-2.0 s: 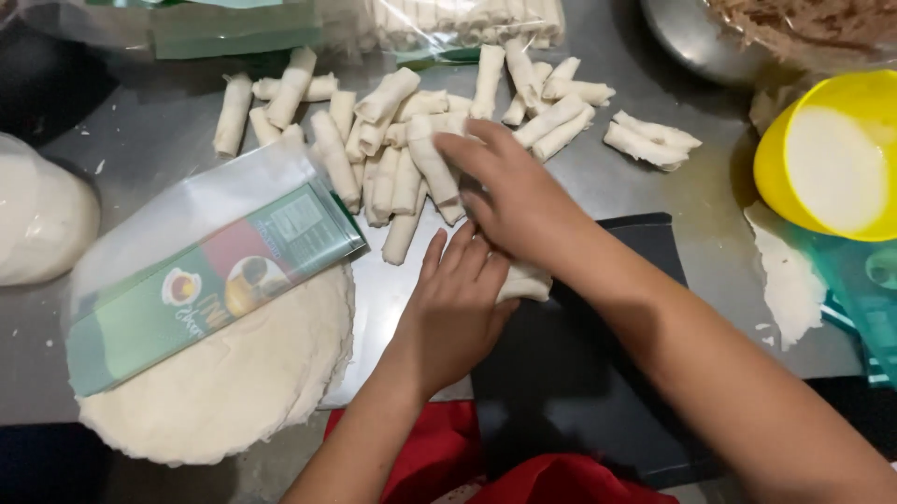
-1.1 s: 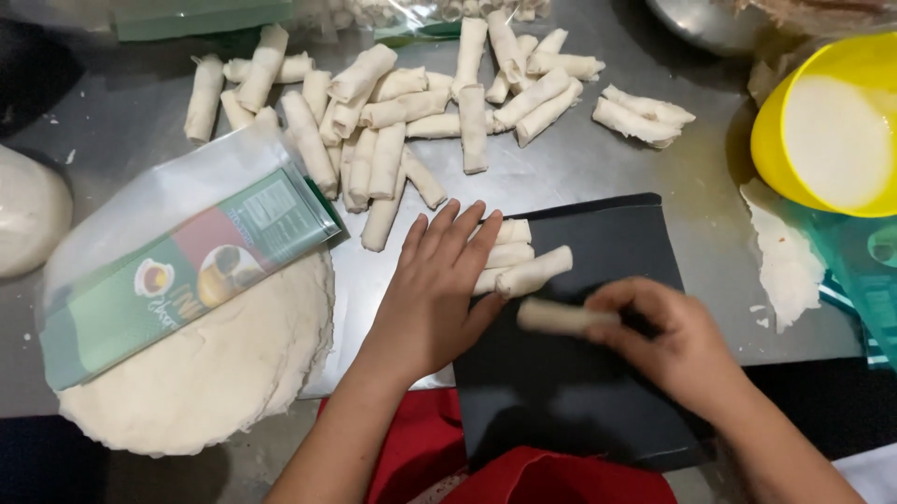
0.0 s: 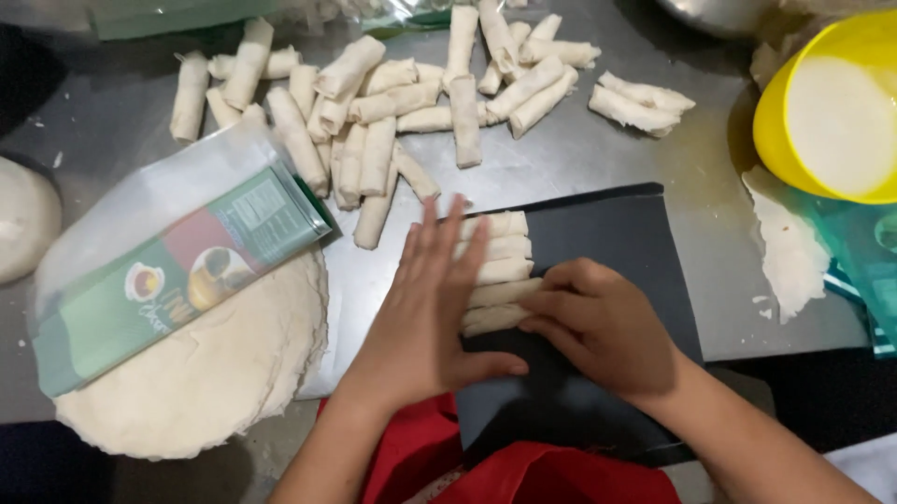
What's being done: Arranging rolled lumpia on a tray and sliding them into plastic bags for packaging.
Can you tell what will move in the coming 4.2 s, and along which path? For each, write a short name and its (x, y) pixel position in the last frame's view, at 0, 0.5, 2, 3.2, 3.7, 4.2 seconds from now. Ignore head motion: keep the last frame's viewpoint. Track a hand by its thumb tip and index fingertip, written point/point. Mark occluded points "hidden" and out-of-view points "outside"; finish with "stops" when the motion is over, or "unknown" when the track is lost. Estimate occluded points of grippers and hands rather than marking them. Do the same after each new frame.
black tray: (575, 325) (575, 325) (575, 325) (575, 325) (569, 275) (580, 276)
rolled lumpia: (498, 319) hidden (518, 256) stops
rolled lumpia: (503, 293) (501, 290) (515, 233) stops
rolled lumpia: (426, 119) (426, 119) (426, 119) (442, 114) (528, 338) (539, 322)
rolled lumpia: (544, 102) (544, 102) (544, 102) (544, 102) (544, 102) (555, 119)
left hand: (529, 369)/(488, 217) (528, 278)/(441, 195) (528, 336)/(516, 239) (528, 349)/(525, 241) (536, 378)/(530, 232) (530, 334)/(521, 237)
right hand: (528, 320)/(519, 301) (534, 287)/(547, 211) (484, 134)/(477, 95) (469, 122)/(480, 134) (557, 327)/(564, 325) (566, 104)/(550, 108)

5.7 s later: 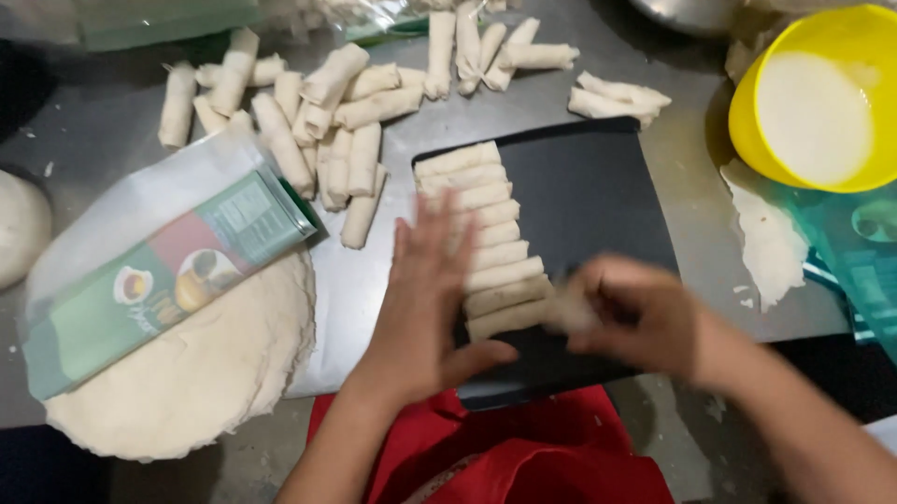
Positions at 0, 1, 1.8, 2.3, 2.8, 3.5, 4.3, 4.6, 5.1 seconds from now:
rolled lumpia: (568, 311) (513, 293) stops
rolled lumpia: (540, 56) (535, 54) (545, 363) (517, 366) (514, 310) stops
rolled lumpia: hidden hidden (511, 56) (511, 56) (511, 56) (592, 49) (514, 334) stops
left hand: (509, 360)/(467, 219) (534, 367)/(505, 256) (403, 250)/(406, 228) (422, 353)/(400, 257) (561, 394)/(508, 262) (542, 344)/(512, 238) (400, 301)/(396, 209) (466, 268)/(414, 194) (493, 231)/(435, 172)
right hand: (580, 333)/(573, 295) (570, 85)/(562, 47) (572, 374)/(566, 358) (546, 385)/(552, 373) (560, 316)/(546, 319) (607, 77)/(616, 75) (572, 306)/(548, 263) (565, 274)/(561, 198) (544, 205)/(556, 140)

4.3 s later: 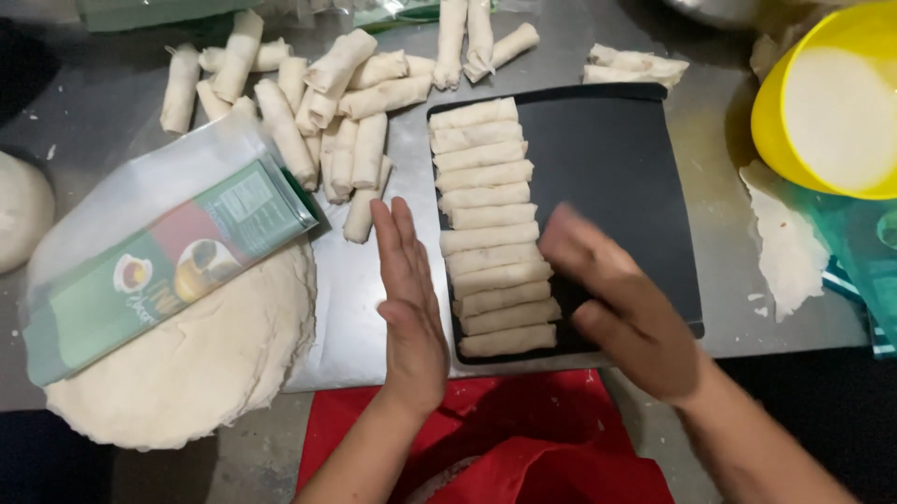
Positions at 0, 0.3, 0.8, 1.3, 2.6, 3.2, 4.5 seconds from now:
rolled lumpia: (510, 46) (510, 46) (510, 46) (496, 58) (531, 138) (544, 143) (539, 137)
rolled lumpia: (479, 35) (479, 35) (479, 35) (479, 35) (565, 101) (552, 168) (538, 161)
rolled lumpia: (450, 43) (450, 43) (450, 43) (450, 43) (450, 43) (450, 43) (522, 22)
left hand: (385, 304)/(388, 205) (454, 272)/(407, 191) (487, 231)/(431, 167) (566, 217)/(493, 128) (502, 137)/(529, 119) (509, 138)/(532, 127) (534, 176)/(538, 126)
right hand: (567, 313)/(545, 265) (559, 281)/(561, 198) (542, 206)/(558, 137) (515, 65)/(504, 46) (575, 121)/(579, 101) (580, 178)/(589, 162) (537, 67)/(536, 48)

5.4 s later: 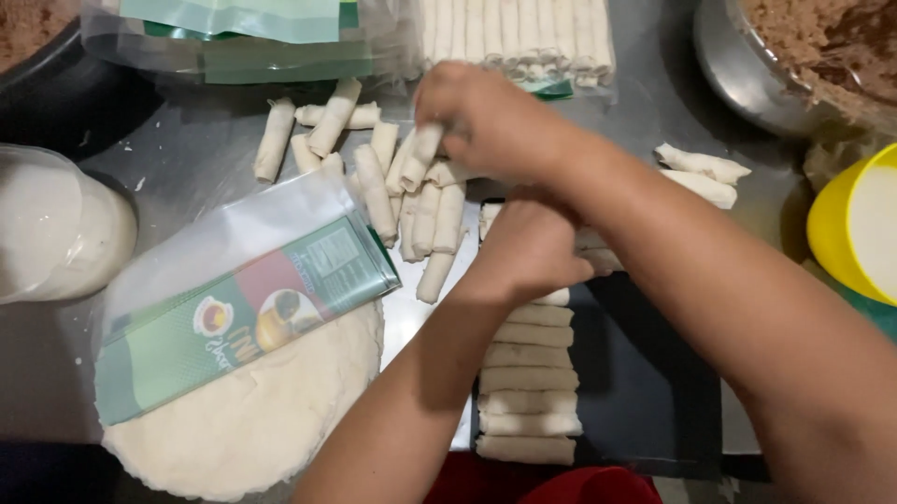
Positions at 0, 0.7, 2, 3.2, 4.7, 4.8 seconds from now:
rolled lumpia: (426, 143) (610, 144) (601, 299) (621, 308) stops
rolled lumpia: hidden (543, 132) (543, 132) (600, 238) hidden (620, 334)
rolled lumpia: hidden (584, 100) (603, 114) (668, 224) (656, 318) (625, 352)
left hand: (604, 260)/(600, 212) (616, 276)/(611, 212) (604, 317)/(613, 195) (642, 248)/(617, 178) (599, 326)/(626, 205) (602, 326)/(623, 200)
right hand: (445, 128)/(425, 119) (611, 171)/(591, 163) (624, 293)/(625, 286) (635, 238)/(624, 207) (666, 328)/(687, 301) (647, 366)/(652, 351)

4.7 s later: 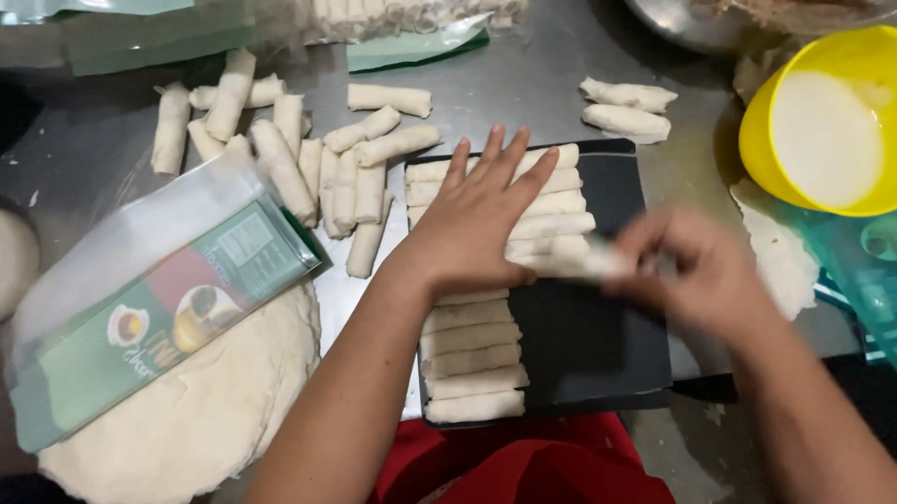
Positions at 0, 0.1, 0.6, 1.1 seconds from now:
rolled lumpia: (589, 262) (566, 301) hidden hidden
rolled lumpia: (390, 99) (390, 99) (390, 99) (418, 112)
left hand: (544, 279)/(554, 150) (547, 278)/(550, 145) (560, 318)/(537, 167) (567, 315)/(540, 176)
right hand: (610, 271)/(626, 241) (596, 312)/(599, 296) (470, 120)/(474, 121) (431, 143)/(412, 96)

